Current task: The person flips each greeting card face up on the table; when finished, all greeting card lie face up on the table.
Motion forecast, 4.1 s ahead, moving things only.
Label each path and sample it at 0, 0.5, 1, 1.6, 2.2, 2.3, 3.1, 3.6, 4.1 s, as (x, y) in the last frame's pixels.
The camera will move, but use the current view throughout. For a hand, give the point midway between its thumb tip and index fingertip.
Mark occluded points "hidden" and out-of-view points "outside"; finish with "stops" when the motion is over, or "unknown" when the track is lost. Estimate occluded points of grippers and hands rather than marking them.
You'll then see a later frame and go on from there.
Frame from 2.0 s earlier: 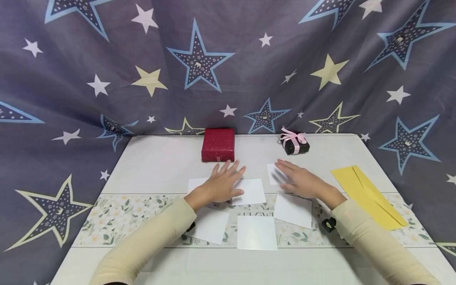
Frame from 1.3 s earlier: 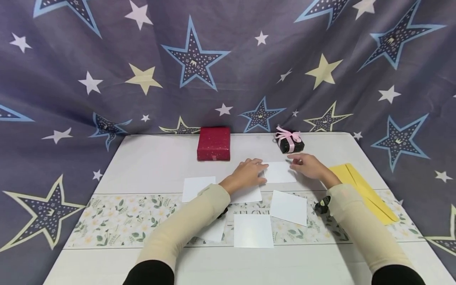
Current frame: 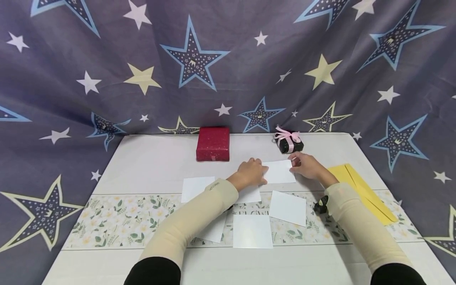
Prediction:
left hand: (262, 174) (258, 168) (260, 165) (263, 169) (263, 173) (262, 174) (262, 178) (265, 190) (269, 203)
right hand: (284, 164) (288, 161) (291, 161) (290, 167) (286, 170) (286, 171) (287, 174) (292, 185) (296, 195)

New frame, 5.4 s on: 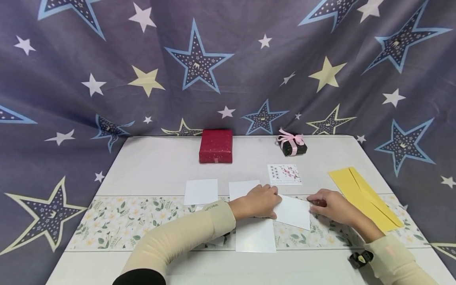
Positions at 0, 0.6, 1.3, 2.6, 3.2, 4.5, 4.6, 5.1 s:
white greeting card with long red inscription: (291, 212) (292, 212) (291, 211) (290, 191) (292, 190) (292, 201) stops
left hand: (273, 209) (273, 209) (272, 210) (267, 191) (273, 187) (272, 199) stops
right hand: (302, 203) (303, 206) (302, 203) (302, 185) (304, 186) (297, 199) stops

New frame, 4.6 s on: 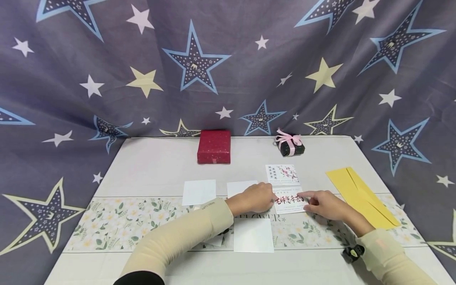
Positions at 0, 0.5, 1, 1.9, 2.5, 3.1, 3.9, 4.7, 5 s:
white greeting card with four red characters: (240, 189) (240, 189) (240, 189) (240, 189) (240, 189) (244, 193) (246, 188) (248, 175) (250, 172)
left hand: (270, 200) (270, 199) (267, 197) (227, 193) (226, 196) (226, 197) (225, 183) (227, 176) (229, 171)
right hand: (295, 200) (294, 200) (295, 196) (266, 182) (254, 183) (253, 184) (254, 180) (258, 173) (260, 171)

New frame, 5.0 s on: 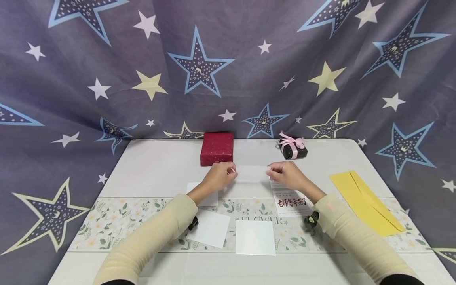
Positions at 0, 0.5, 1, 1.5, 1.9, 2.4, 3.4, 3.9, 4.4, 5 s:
left hand: (232, 173) (232, 170) (235, 177) (235, 181) (236, 178) (236, 179) (234, 203) (237, 225) (238, 233) (238, 234)
right hand: (262, 174) (261, 171) (258, 176) (257, 178) (256, 179) (256, 180) (260, 198) (263, 215) (266, 222) (266, 226)

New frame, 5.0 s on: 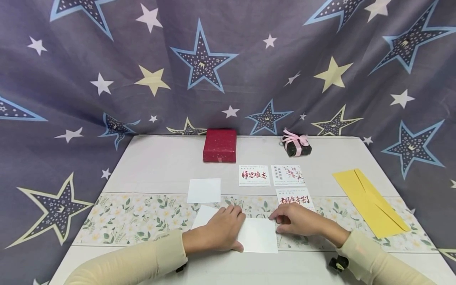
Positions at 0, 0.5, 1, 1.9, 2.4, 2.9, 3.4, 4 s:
white greeting card with sunflowers: (257, 235) (258, 233) (257, 209) (256, 192) (256, 193) (255, 201) stops
left hand: (240, 232) (241, 227) (235, 206) (238, 186) (237, 191) (237, 196) (239, 198) (238, 200)
right hand: (268, 224) (269, 222) (270, 204) (268, 191) (266, 197) (262, 204) stops

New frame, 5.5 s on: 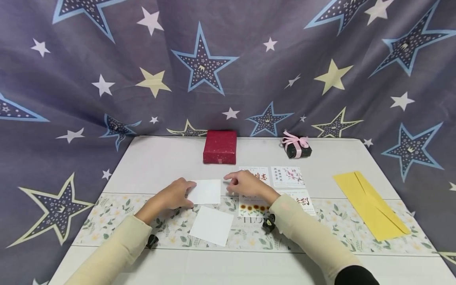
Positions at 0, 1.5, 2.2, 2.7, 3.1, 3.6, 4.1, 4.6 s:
white greeting card with pink flowers: (204, 192) (203, 191) (206, 189) (211, 180) (213, 177) (219, 177) stops
left hand: (191, 193) (187, 189) (189, 181) (195, 179) (196, 175) (203, 179) stops

